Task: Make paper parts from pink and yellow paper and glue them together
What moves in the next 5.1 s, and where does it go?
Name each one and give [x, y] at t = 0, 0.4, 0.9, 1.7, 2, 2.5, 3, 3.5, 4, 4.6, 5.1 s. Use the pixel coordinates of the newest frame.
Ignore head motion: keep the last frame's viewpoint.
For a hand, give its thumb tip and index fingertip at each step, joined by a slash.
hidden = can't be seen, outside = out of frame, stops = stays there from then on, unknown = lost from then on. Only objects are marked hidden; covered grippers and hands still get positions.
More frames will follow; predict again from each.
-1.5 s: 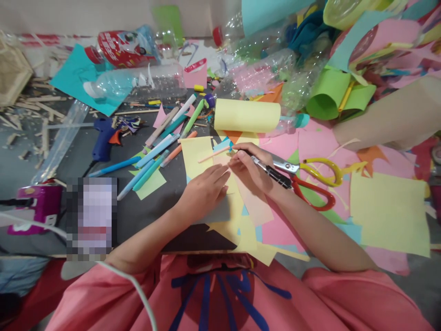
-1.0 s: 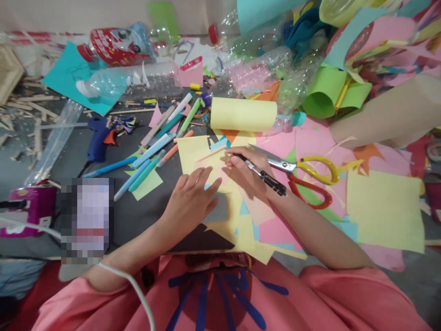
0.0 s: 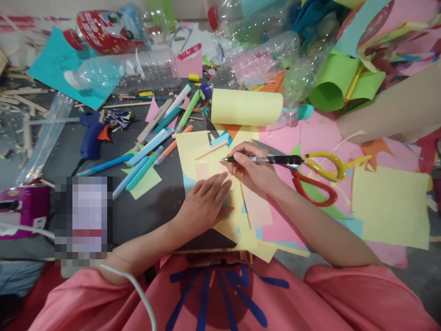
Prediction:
black pen: [263, 160] [274, 155] [267, 157] [269, 154] [258, 165] [256, 166] [258, 166] [257, 168] [256, 168] [264, 162] [267, 159]
left hand: [229, 204]/[230, 181] [230, 205]/[231, 182] [226, 200]/[232, 183] [219, 192]/[227, 182] stops
right hand: [230, 150]/[235, 161] [238, 142]/[244, 154] [246, 141]/[228, 141] [235, 144]/[239, 158] [226, 162]/[233, 171] [227, 164]/[232, 173] [229, 162]/[235, 173] [229, 163]/[234, 174] [229, 162]/[235, 173] [234, 157]/[241, 167] [235, 157]/[242, 166]

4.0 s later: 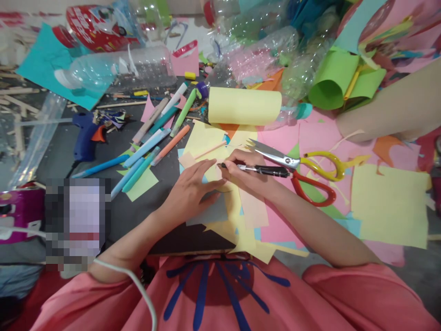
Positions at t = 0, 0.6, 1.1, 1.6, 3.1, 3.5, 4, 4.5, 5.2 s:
black pen: [254, 169] [262, 163] [265, 159] [266, 159] [266, 154] [267, 154] [270, 151] [266, 164] [259, 166]
small pale pink paper strip: [212, 172] [212, 172] [212, 172] [212, 172] [212, 172] [212, 172] [212, 172] [216, 174] [220, 180]
left hand: [217, 192]/[224, 184] [216, 191]/[225, 183] [217, 191]/[224, 183] [217, 192]/[225, 183] [217, 191]/[226, 182] [217, 191]/[226, 182] [217, 191]/[226, 182] [215, 196]/[229, 195] [205, 176]/[210, 178]
right hand: [227, 163]/[233, 174] [231, 158]/[239, 168] [233, 158]/[240, 167] [236, 155]/[243, 166] [236, 154]/[245, 164] [237, 155]/[247, 164] [238, 154]/[246, 165] [234, 151]/[225, 156] [229, 161]/[220, 163]

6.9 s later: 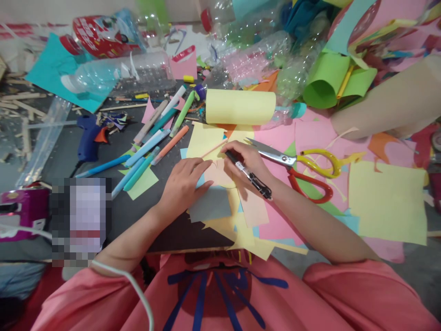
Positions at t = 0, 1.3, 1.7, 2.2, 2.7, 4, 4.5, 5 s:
black pen: [247, 173] [245, 176] [244, 177] [243, 177] [243, 178] [257, 161] stops
left hand: [212, 179]/[211, 164] [210, 180]/[218, 176] stops
right hand: [226, 159]/[220, 158] [227, 162]/[221, 161] [227, 162]/[220, 162] [226, 162]/[221, 162] [225, 161]/[220, 162] [224, 158]/[237, 167] stops

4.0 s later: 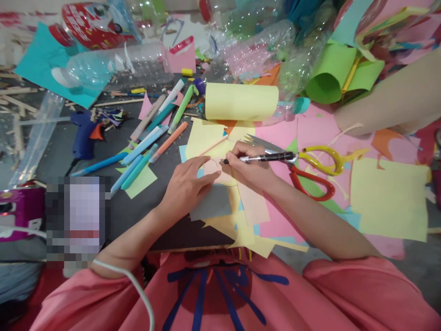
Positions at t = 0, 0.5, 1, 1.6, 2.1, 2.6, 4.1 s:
black pen: [258, 158] [260, 158] [259, 157] [261, 153] [267, 150] [266, 149] [264, 146]
right hand: [224, 155]/[237, 165] [227, 153]/[240, 164] [226, 152]/[239, 164] [230, 150]/[243, 161] [233, 148]/[249, 158] stops

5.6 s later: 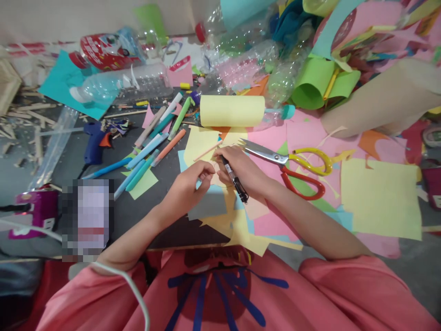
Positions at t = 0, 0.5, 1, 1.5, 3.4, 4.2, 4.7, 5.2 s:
black pen: hidden [234, 178] [240, 181] [246, 174] [213, 192] stops
small pale pink paper strip: [215, 173] [214, 174] [211, 170] [215, 176] [207, 170] stops
scissors with red and yellow handles: [283, 162] [283, 162] [283, 162] [283, 162] hidden hidden [232, 198] [235, 199]
left hand: [209, 175]/[213, 176] [211, 171]/[207, 170] [216, 172]/[207, 164] [220, 178]/[214, 186] [210, 161]/[210, 183] [208, 164]/[208, 184] [212, 163]/[209, 182] [210, 162]/[211, 181]

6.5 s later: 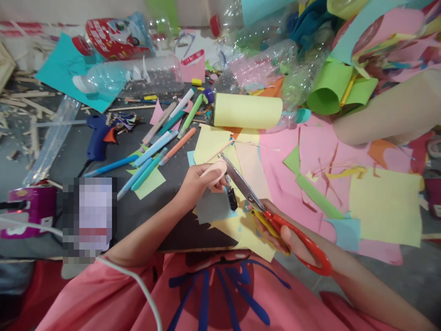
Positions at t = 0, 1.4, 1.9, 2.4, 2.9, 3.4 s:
scissors with red and yellow handles: [260, 208] hidden hidden hidden [263, 210] [282, 160]
left hand: [224, 171]/[223, 186] [221, 170]/[222, 174] [223, 167]/[221, 176] stops

